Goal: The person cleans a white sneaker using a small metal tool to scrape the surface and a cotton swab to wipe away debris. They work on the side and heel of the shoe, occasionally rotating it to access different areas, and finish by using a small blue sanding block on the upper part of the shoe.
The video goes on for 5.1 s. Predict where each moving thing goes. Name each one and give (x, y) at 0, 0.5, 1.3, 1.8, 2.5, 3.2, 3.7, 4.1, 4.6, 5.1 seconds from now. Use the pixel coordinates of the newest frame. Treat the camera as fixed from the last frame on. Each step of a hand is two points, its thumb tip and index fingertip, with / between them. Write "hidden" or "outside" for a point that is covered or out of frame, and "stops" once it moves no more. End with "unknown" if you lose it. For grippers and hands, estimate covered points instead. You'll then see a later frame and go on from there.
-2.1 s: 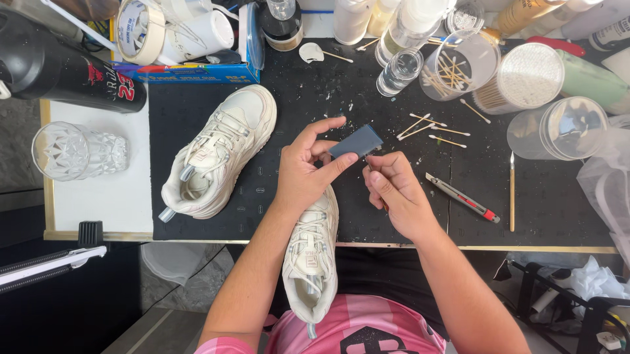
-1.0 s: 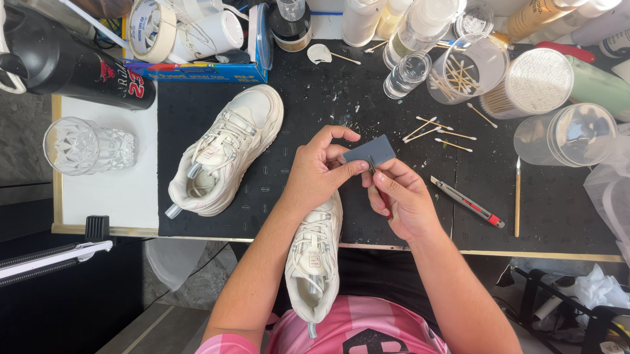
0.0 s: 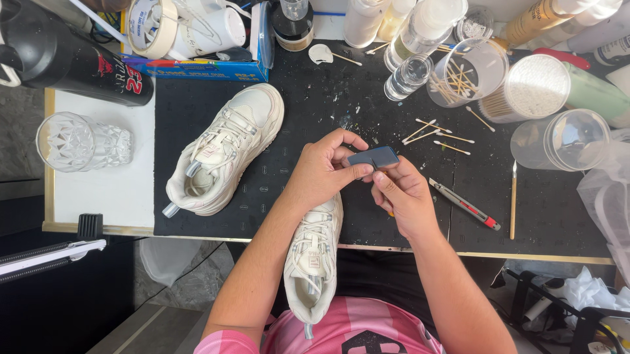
white sneaker: (312, 256) (312, 256) (312, 256) (312, 256) (305, 247) (324, 258) (346, 245) (342, 246) (322, 242) (322, 243)
red thread snips: (377, 171) (376, 171) hidden hidden (338, 101) stops
small blue-grey sanding pad: (361, 159) (361, 164) (361, 167) (325, 135) (361, 160) (383, 176) (369, 188) (360, 183) (355, 185) (355, 189)
blue-grey sanding pad offcut: (386, 155) (383, 154) (383, 158) (362, 65) (354, 46) stops
left hand: (369, 169)/(364, 150) (364, 158)/(364, 160) (365, 161)/(364, 158) (324, 133)/(322, 122) (312, 185)/(324, 165) (339, 198)/(343, 179) (332, 169)/(341, 169) (335, 158)/(354, 172) (345, 158)/(356, 178) (342, 161)/(352, 181)
right hand: (379, 173)/(373, 167) (377, 176)/(370, 165) (377, 166)/(371, 163) (340, 95)/(351, 82) (369, 165)/(376, 165) (393, 179)/(394, 173) (372, 191)/(373, 174) (365, 183)/(364, 171) (357, 182)/(358, 173) (352, 189)/(358, 183)

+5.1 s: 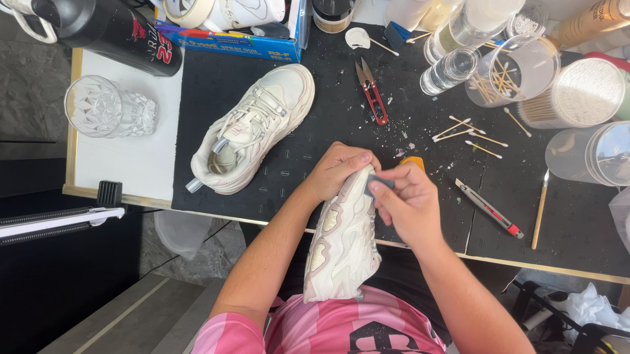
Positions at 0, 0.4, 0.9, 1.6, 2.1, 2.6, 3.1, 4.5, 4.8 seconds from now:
small blue-grey sanding pad: (379, 184) (381, 173) (386, 189) (404, 168) (401, 158) (411, 161) (410, 169) (406, 177) (422, 176)
left hand: (370, 153)/(376, 175) (367, 152)/(372, 174) (369, 155)/(376, 176) (370, 160)/(378, 171) (397, 172)/(396, 150) (405, 166)/(406, 148) (409, 170)/(408, 154) (409, 165)/(405, 157) (415, 167)/(406, 156)
right hand: (376, 184)/(382, 178) (376, 175)/(385, 168) (370, 186)/(372, 182) (401, 170)/(416, 147) (410, 163)/(410, 157) (414, 166)/(422, 157) (415, 161)/(415, 157) (411, 170)/(412, 164) (406, 172)/(413, 164)

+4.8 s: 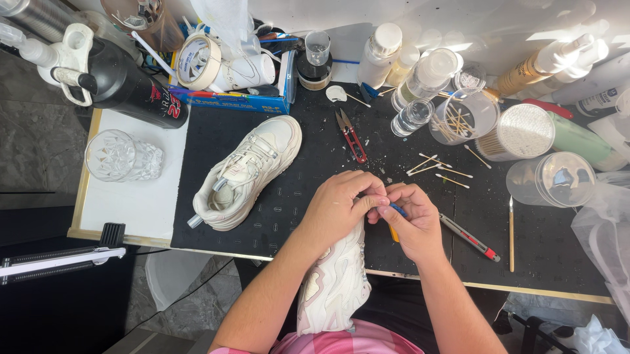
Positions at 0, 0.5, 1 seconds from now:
white sneaker: (335, 273) (332, 266) (329, 248)
small blue-grey sanding pad: (396, 209) (387, 203) (369, 195)
left hand: (387, 201)/(379, 193) (359, 255)/(339, 195) (362, 238)/(349, 178)
right hand: (383, 207)/(388, 200) (386, 207)/(389, 201) (368, 205)/(371, 196)

